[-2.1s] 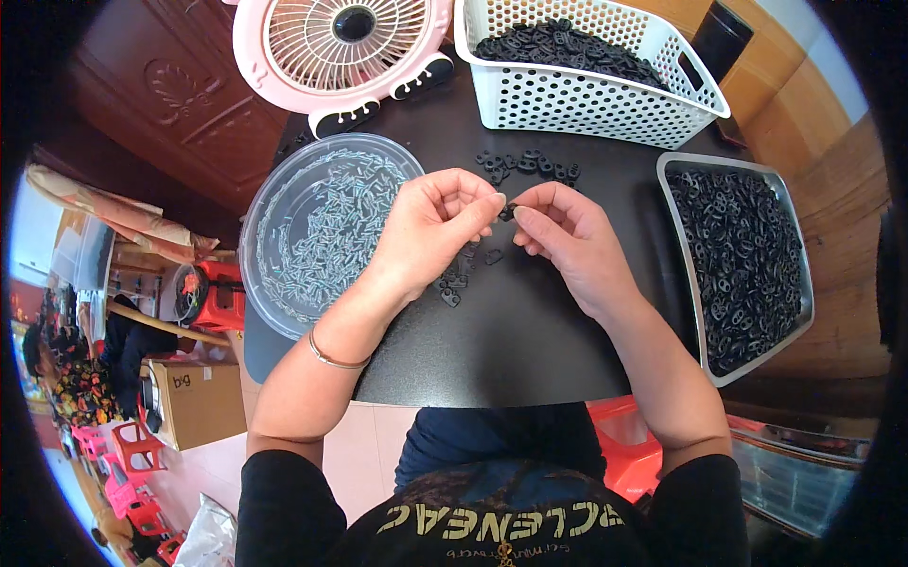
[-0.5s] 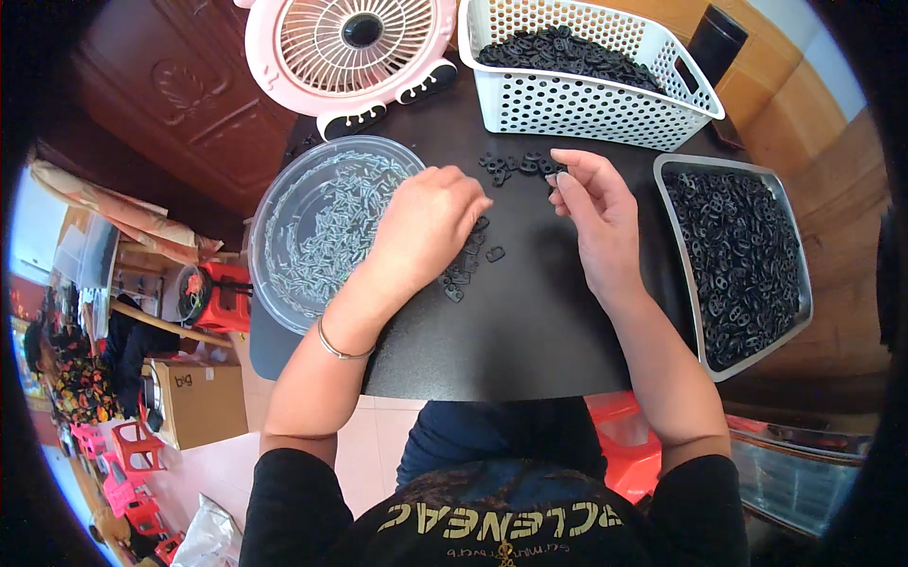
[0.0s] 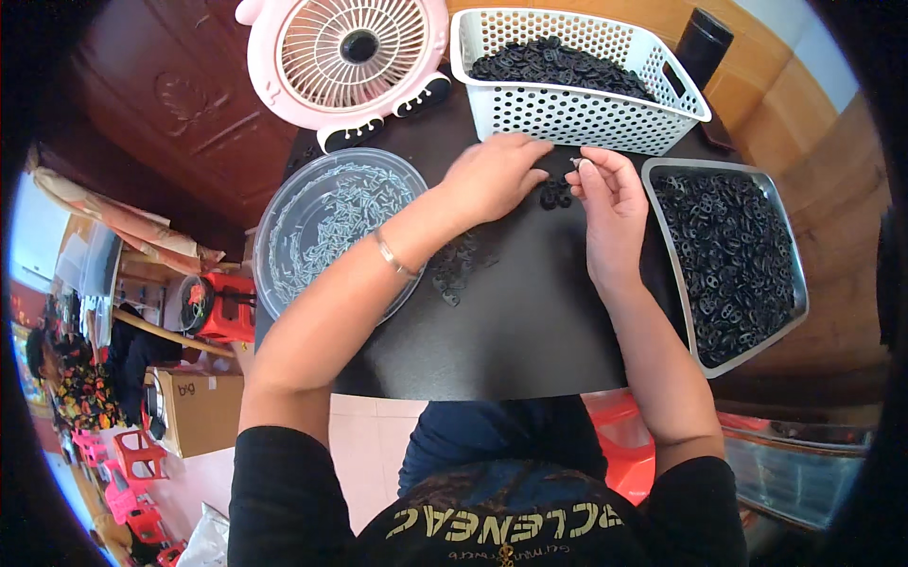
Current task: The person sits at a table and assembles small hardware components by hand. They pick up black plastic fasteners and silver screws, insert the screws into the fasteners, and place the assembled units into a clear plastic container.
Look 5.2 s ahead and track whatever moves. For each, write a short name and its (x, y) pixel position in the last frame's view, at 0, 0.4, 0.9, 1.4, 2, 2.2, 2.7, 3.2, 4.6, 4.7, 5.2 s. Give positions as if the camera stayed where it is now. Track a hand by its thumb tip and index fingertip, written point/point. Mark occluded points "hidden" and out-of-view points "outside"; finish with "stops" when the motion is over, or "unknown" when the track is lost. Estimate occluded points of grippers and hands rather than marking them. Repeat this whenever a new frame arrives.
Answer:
small black plastic fastener insert: (579, 163) (571, 168) (573, 168) (564, 173) (561, 177) (555, 178) (552, 179) (529, 211) (510, 227) stops
black plastic oval fastener shell: hidden hidden hidden hidden hidden hidden (516, 237) (483, 215) (491, 221) stops
bunch of black plastic fasteners: (550, 191) (529, 194) (499, 229) (499, 245) (477, 266) stops
small silver spring: (572, 160) (569, 163) (566, 166) (558, 172) (554, 175) (547, 177) (543, 179) (518, 221) hidden hidden hidden
left hand: (541, 182)/(547, 155) (570, 208)/(577, 195) (507, 220)/(515, 195) (507, 236)/(517, 217) (510, 251)/(530, 239) (512, 253)/(528, 239) (514, 244)/(525, 225) (474, 219)/(485, 196) (482, 233)/(487, 208) stops
right hand: (587, 167)/(585, 155) (578, 169)/(574, 158) (575, 167)/(573, 158) (568, 172)/(566, 163) (565, 177)/(562, 167) (561, 180)/(557, 168) (554, 186)/(548, 166) (529, 215)/(520, 200) (513, 232)/(517, 219) stops

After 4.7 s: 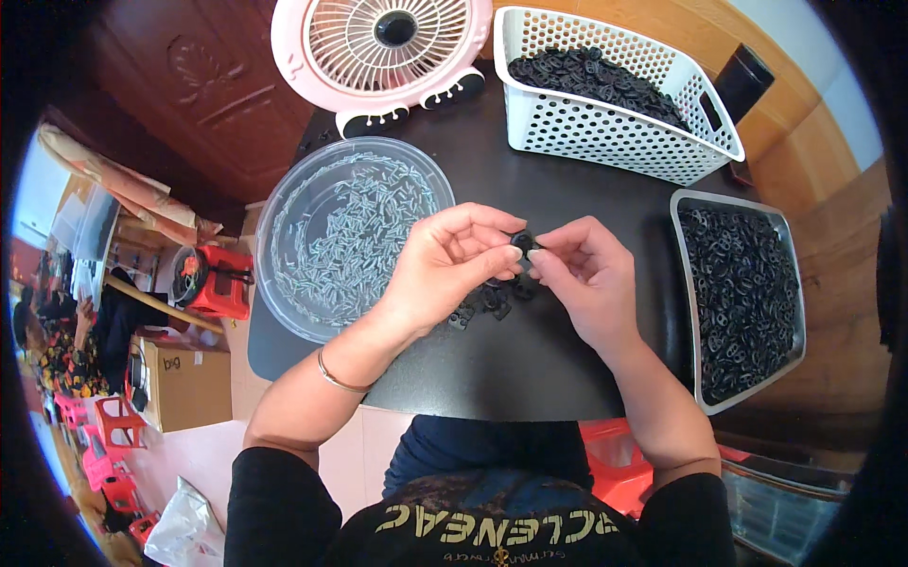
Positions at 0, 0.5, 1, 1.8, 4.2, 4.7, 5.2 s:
small black plastic fastener insert: (533, 249) (536, 248) (537, 248) (534, 247) (531, 248) (618, 111) hidden
black plastic oval fastener shell: (522, 242) (525, 242) (527, 244) (527, 244) (528, 246) (614, 109) hidden
right hand: (538, 256)/(544, 242) (540, 254)/(546, 244) (540, 255)/(549, 244) (537, 255)/(542, 237) (518, 267)/(531, 234) (590, 119)/(612, 96) (534, 204)/(535, 174)

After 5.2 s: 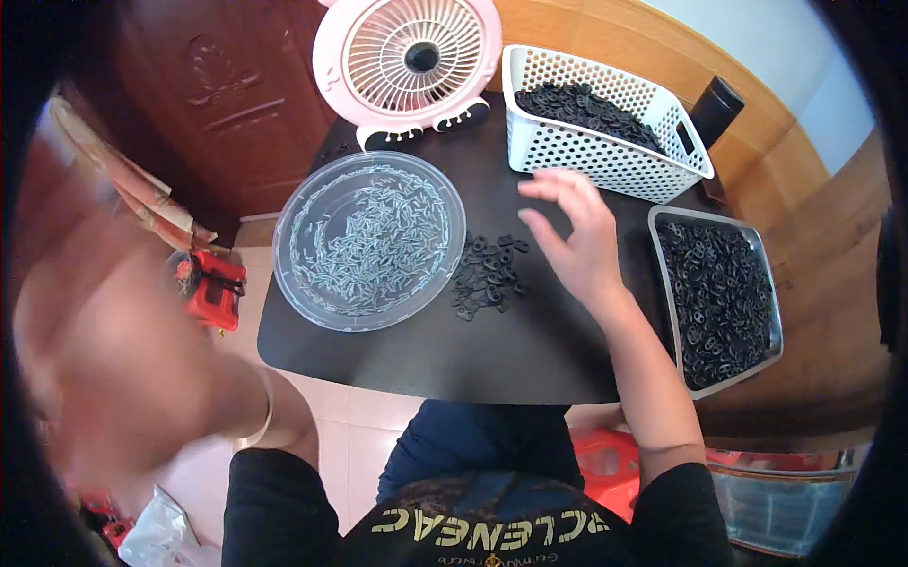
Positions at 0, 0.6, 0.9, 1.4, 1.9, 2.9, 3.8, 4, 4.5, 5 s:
tangled small silver springs: hidden hidden hidden (392, 216) (395, 211) (394, 237) (392, 216) (384, 218) stops
right hand: (540, 212)/(543, 187) (546, 237)/(544, 222) (545, 238)/(543, 222) (542, 240)/(538, 226) (541, 241)/(537, 227) (403, 240)/(403, 246) (403, 221)/(409, 212) (391, 225)/(395, 215) (393, 228)/(394, 227) (398, 224)/(401, 219)

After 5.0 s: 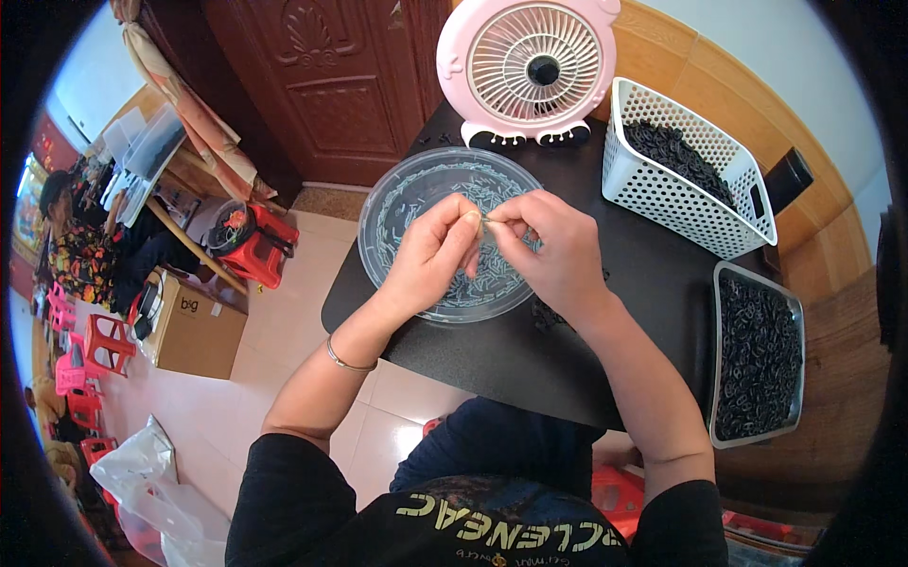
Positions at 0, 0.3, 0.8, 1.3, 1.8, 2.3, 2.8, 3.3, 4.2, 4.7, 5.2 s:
tangled small silver springs: (484, 218) (485, 220) (487, 221) (486, 215) (489, 217) (480, 223) (482, 227) (486, 228) (487, 227) (487, 238) (488, 237)
left hand: (475, 218)/(476, 239) (476, 223)/(477, 236) (475, 227)/(473, 229) (475, 210)/(475, 236) (482, 214)/(479, 232) (473, 216)/(469, 232) (472, 220)/(468, 234) (475, 231)/(472, 229) (478, 238)/(478, 222) (468, 248)/(477, 233) (472, 241)/(474, 232)
right hand: (500, 227)/(506, 223) (500, 228)/(502, 223) (501, 225)/(500, 238) (499, 225)/(501, 242) (502, 223)/(499, 250) (492, 235)/(492, 242) (499, 238)/(500, 227) (493, 232)/(490, 243) (499, 235)/(503, 234) (495, 247)/(498, 251) (499, 245)/(500, 243)

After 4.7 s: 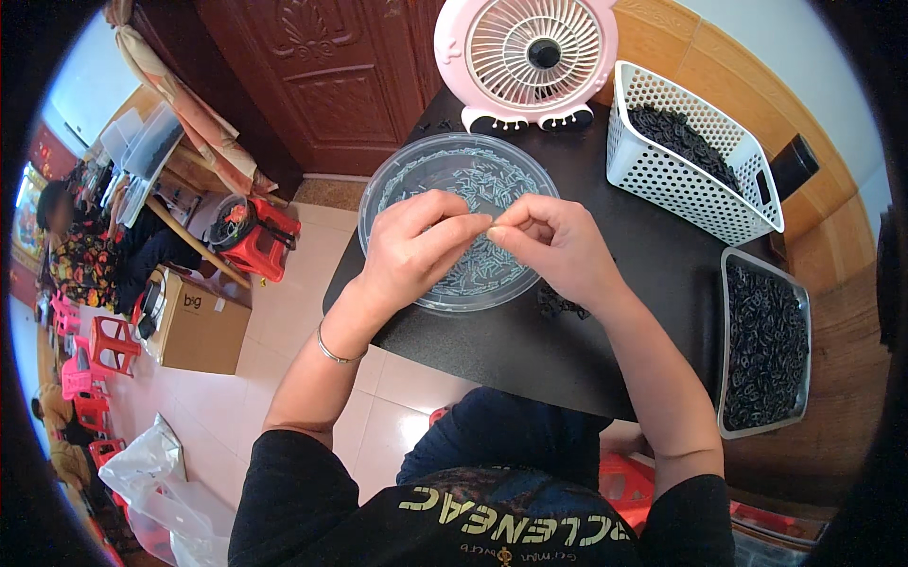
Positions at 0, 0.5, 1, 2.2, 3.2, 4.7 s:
left hand: (471, 235)/(480, 219) (476, 227)/(477, 218) (481, 227)/(479, 224) (432, 241)/(438, 226) (494, 189)/(490, 194) (489, 190)/(486, 190)
right hand: (499, 233)/(502, 237) (503, 231)/(504, 229) (507, 226)/(513, 221) (620, 271)/(619, 265) (514, 187)/(512, 174) (506, 200)/(498, 203)

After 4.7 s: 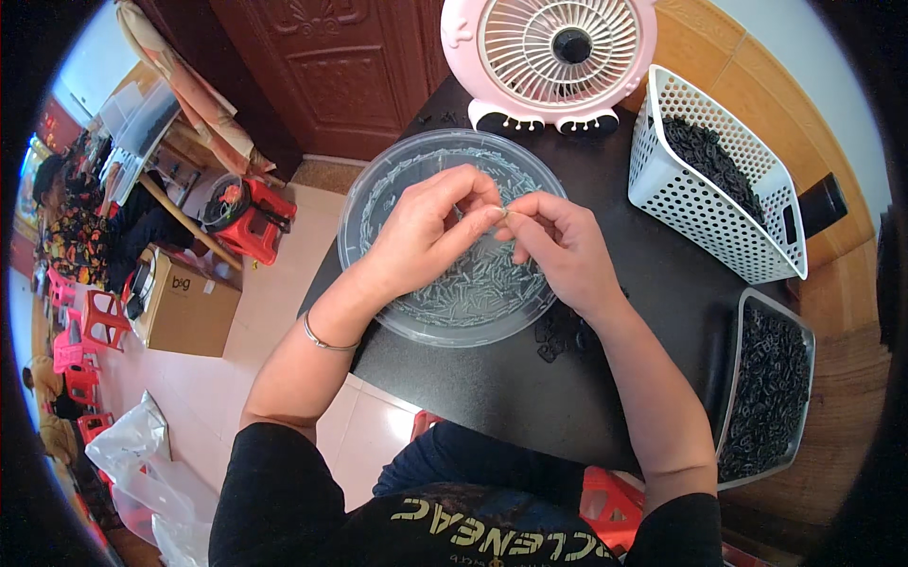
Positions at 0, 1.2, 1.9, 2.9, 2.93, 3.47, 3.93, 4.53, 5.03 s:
left hand: (492, 207)/(488, 206) (493, 199)/(479, 226) (486, 194)/(472, 229) (491, 199)/(478, 233) (491, 199)/(479, 234) (486, 208)/(481, 204) (487, 212)/(485, 209) (495, 213)/(484, 221) (495, 204)/(472, 238)
right hand: (511, 220)/(502, 222) (508, 230)/(509, 225) (513, 232)/(521, 222) (517, 233)/(526, 226) (518, 232)/(526, 224) (509, 209)/(503, 223) (510, 215)/(498, 228) (512, 234)/(519, 228) (512, 234)/(529, 229)

